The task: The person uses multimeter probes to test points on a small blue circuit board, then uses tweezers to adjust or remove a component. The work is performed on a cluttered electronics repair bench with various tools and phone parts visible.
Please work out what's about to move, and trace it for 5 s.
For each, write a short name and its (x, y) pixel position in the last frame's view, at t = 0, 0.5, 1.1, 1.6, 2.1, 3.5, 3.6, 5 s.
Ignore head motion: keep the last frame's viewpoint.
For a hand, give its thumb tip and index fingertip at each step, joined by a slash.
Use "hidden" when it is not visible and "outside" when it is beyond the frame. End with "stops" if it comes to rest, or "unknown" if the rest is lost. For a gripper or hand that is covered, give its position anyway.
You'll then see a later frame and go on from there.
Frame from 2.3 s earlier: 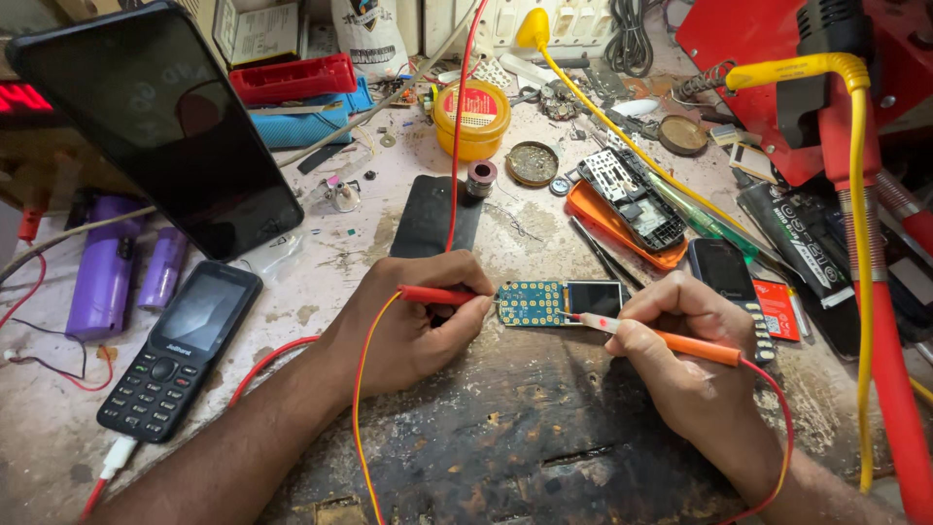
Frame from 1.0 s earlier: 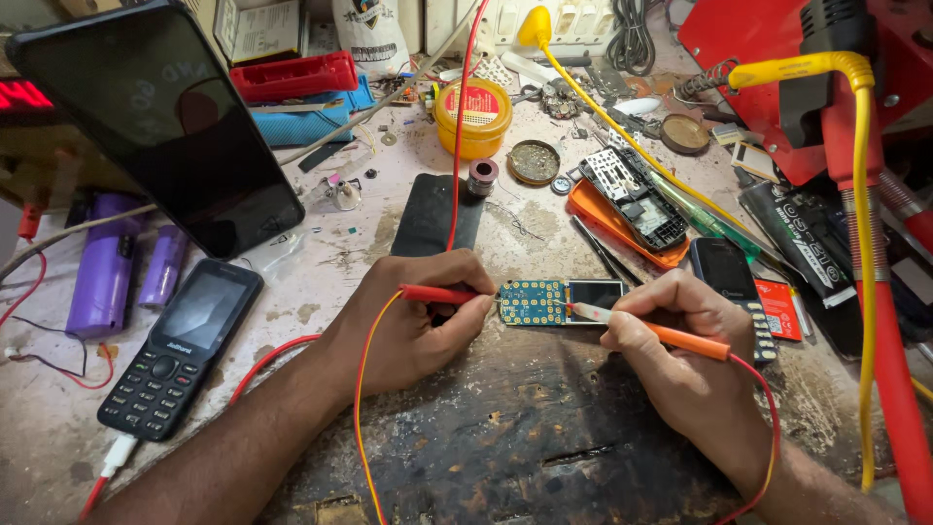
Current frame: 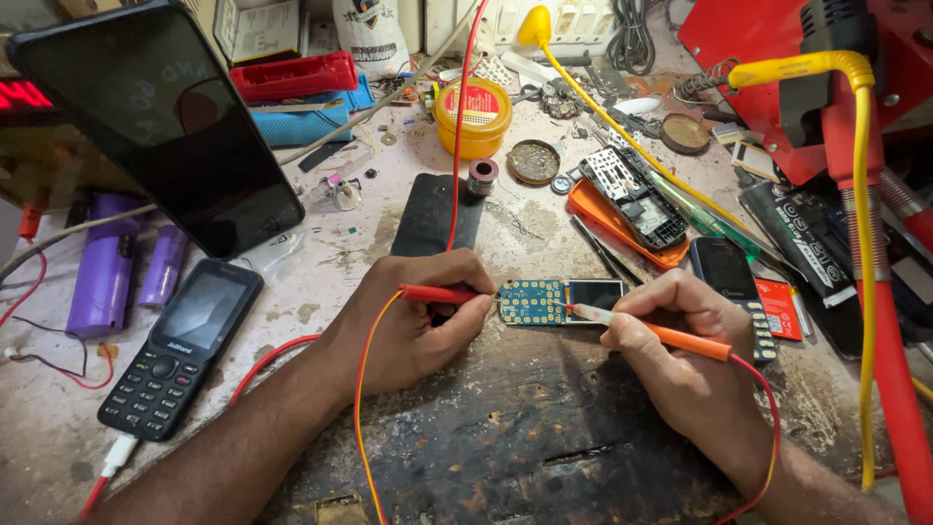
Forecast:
red multimeter probe: (439, 295) (439, 295) (439, 295) (437, 295) (439, 273) (420, 114) (434, 124) (419, 202)
orange multimeter probe: (657, 332) (657, 334) (657, 337) (673, 305) (636, 378) hidden hidden (426, 228)
left hand: (486, 307)/(481, 299) (486, 306)/(481, 298) (485, 308)/(481, 298) (487, 307)/(482, 300) (490, 269)/(491, 235) (408, 145)/(413, 16) (410, 166)/(420, 95) (665, 344)/(612, 213)
right hand: (620, 322)/(626, 318) (621, 324)/(627, 322) (619, 323)/(625, 323) (631, 282)/(651, 270) (592, 347)/(624, 341) (571, 335)/(573, 314) (601, 347)/(616, 292) (712, 209)/(714, 204)

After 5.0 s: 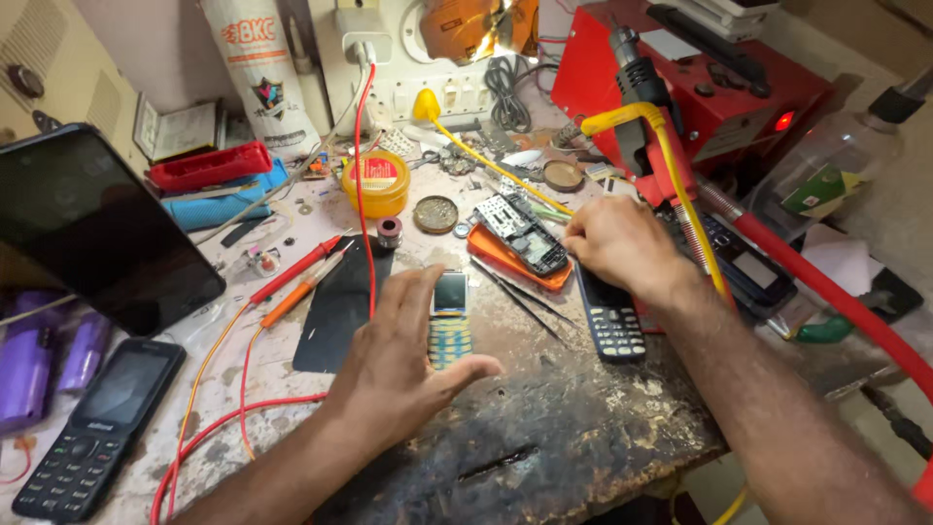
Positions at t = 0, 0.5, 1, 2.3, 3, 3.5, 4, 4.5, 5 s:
slim silver tweezers: hidden hidden (607, 261) (565, 276) (572, 324) (560, 334) (562, 338) (567, 331) (568, 339)
left hand: (502, 356)/(444, 255) (422, 360)/(489, 294) (451, 353)/(457, 283) (443, 350)/(433, 301) (439, 348)/(435, 299) (438, 345)/(434, 301) (437, 346)/(435, 299) (433, 356)/(440, 287) (428, 350)/(430, 251)
right hand: (566, 240)/(570, 236) (560, 213)/(558, 191) (554, 291)/(541, 284) (524, 294)/(525, 285) (521, 323)/(528, 317) (508, 328)/(509, 318) (508, 332)/(508, 323) (517, 329)/(517, 320) (515, 340)/(515, 330)

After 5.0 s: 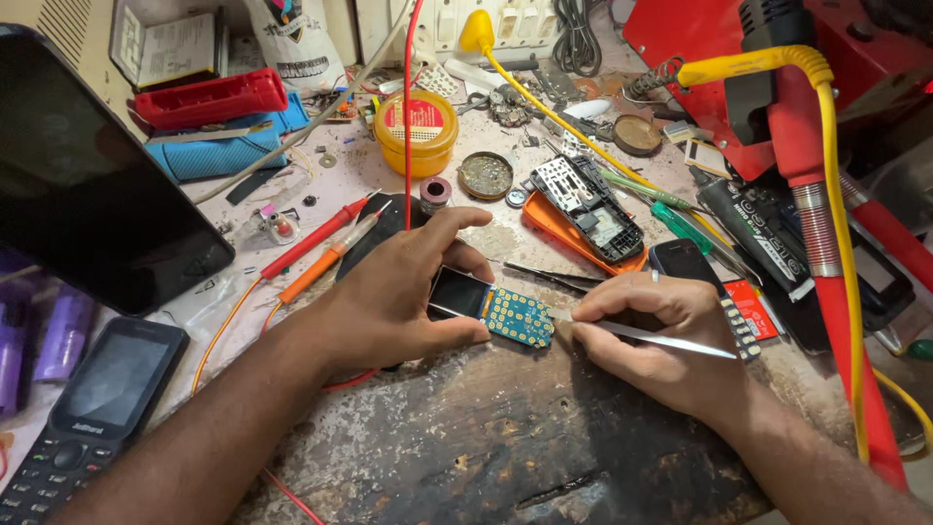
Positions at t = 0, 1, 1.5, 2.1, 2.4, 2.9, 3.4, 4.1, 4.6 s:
left hand: (481, 343)/(487, 223) (480, 339)/(481, 238) (478, 340)/(477, 245) (481, 341)/(481, 244) (478, 340)/(480, 245) (481, 341)/(480, 247) (481, 341)/(480, 249) stops

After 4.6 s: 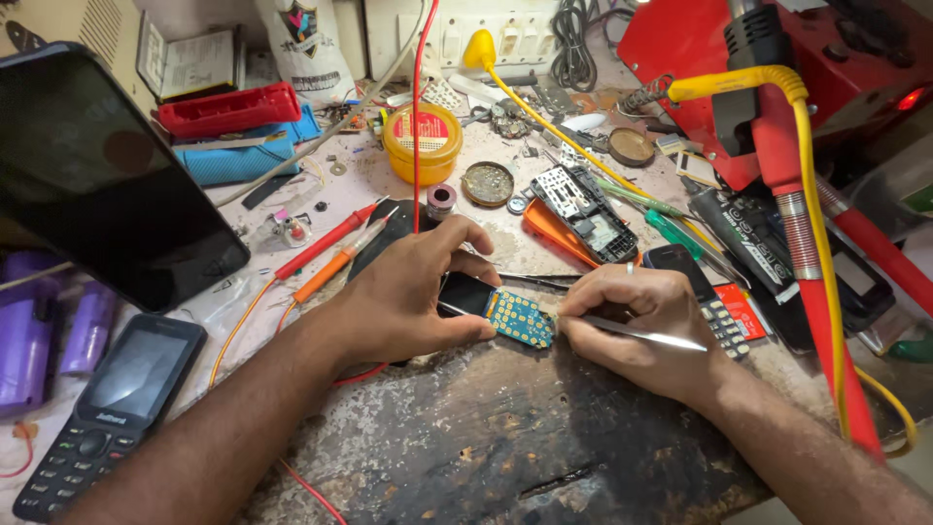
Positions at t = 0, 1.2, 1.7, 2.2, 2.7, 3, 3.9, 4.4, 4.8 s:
slim silver tweezers: (631, 332) (626, 328) (609, 322) (608, 322) (607, 320) (612, 323) (634, 310) (624, 319) (615, 318)
right hand: (571, 328)/(567, 318) (562, 326)/(560, 316) (553, 321)/(552, 309) (554, 321)/(551, 310) (554, 319)/(552, 307) stops

